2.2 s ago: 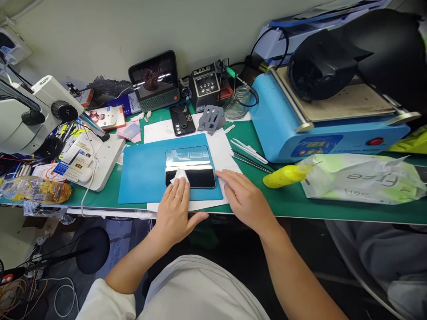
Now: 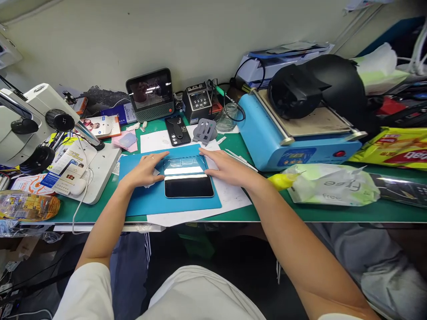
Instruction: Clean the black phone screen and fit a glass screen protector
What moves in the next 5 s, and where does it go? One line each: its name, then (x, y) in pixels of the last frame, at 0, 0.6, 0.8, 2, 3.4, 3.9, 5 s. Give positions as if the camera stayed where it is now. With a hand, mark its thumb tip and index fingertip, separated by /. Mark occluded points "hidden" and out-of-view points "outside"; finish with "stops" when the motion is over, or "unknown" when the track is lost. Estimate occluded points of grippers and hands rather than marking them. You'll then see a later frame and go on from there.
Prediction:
clear glass screen protector: (184, 164) (184, 163) (185, 164) (188, 183) stops
left hand: (163, 175)/(170, 154) (162, 176)/(170, 154) (162, 175)/(171, 158) (150, 185)/(152, 183) (174, 197)/(173, 173) (175, 196)/(177, 174) (176, 202)/(178, 176)
right hand: (205, 170)/(197, 149) (203, 159)/(194, 145) (205, 154)/(197, 149) (217, 180)/(209, 181) (217, 191)/(204, 193) (217, 191)/(203, 193) (210, 197)/(202, 177)

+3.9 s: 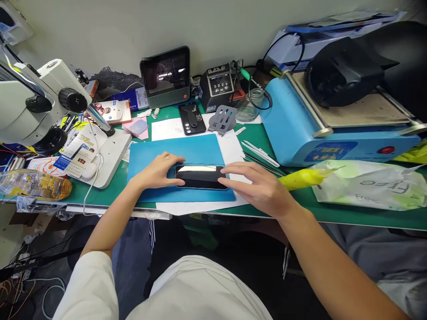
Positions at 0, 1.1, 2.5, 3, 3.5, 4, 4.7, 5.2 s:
right hand: (231, 182)/(216, 183) (221, 189)/(215, 167) (221, 189)/(215, 167) (221, 189)/(214, 166) (220, 189)/(214, 166) (221, 190)/(216, 167) stops

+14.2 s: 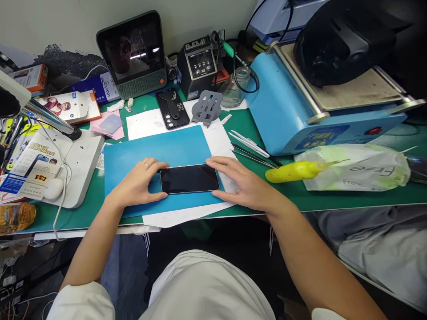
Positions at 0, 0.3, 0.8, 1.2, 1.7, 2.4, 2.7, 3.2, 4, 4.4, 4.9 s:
white cleaning wipe: hidden hidden hidden hidden (148, 184) (169, 179) (177, 180) (183, 177) (175, 178) (169, 180) (183, 185)
left hand: (166, 193)/(170, 169) (168, 195)/(170, 166) (168, 195)/(170, 166) (168, 194)/(170, 168) (146, 179)/(147, 176) (167, 186)/(172, 182) (175, 186)/(180, 182) (179, 184)/(183, 181) (175, 183)/(180, 180) (166, 185)/(173, 183) (177, 189)/(182, 189)

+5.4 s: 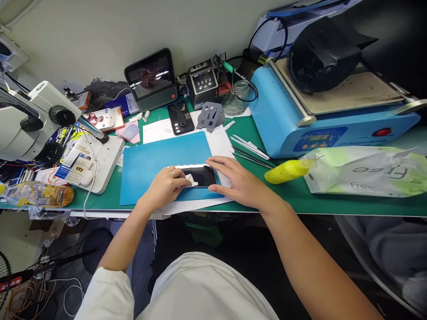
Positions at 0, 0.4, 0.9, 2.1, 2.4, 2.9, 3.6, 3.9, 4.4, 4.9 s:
white cleaning wipe: (191, 180) (189, 182) (201, 181) (211, 176) (198, 173) (204, 178) (209, 182) (210, 167) (187, 163) (170, 177)
left hand: (184, 182)/(189, 186) (183, 182)/(187, 186) (195, 182)/(201, 187) (209, 182)/(218, 180) (198, 180)/(204, 178) (198, 183)/(208, 180) (205, 187)/(214, 183) (209, 176)/(212, 170) (188, 173)/(190, 163) (175, 184)/(174, 175)
right hand: (207, 187)/(202, 163) (207, 186)/(202, 163) (214, 178)/(203, 161) (220, 171)/(206, 157) (219, 170)/(206, 157) (220, 169)/(212, 150) (221, 169)/(211, 151) (222, 170)/(224, 141) (222, 170)/(219, 144) (220, 172)/(212, 150)

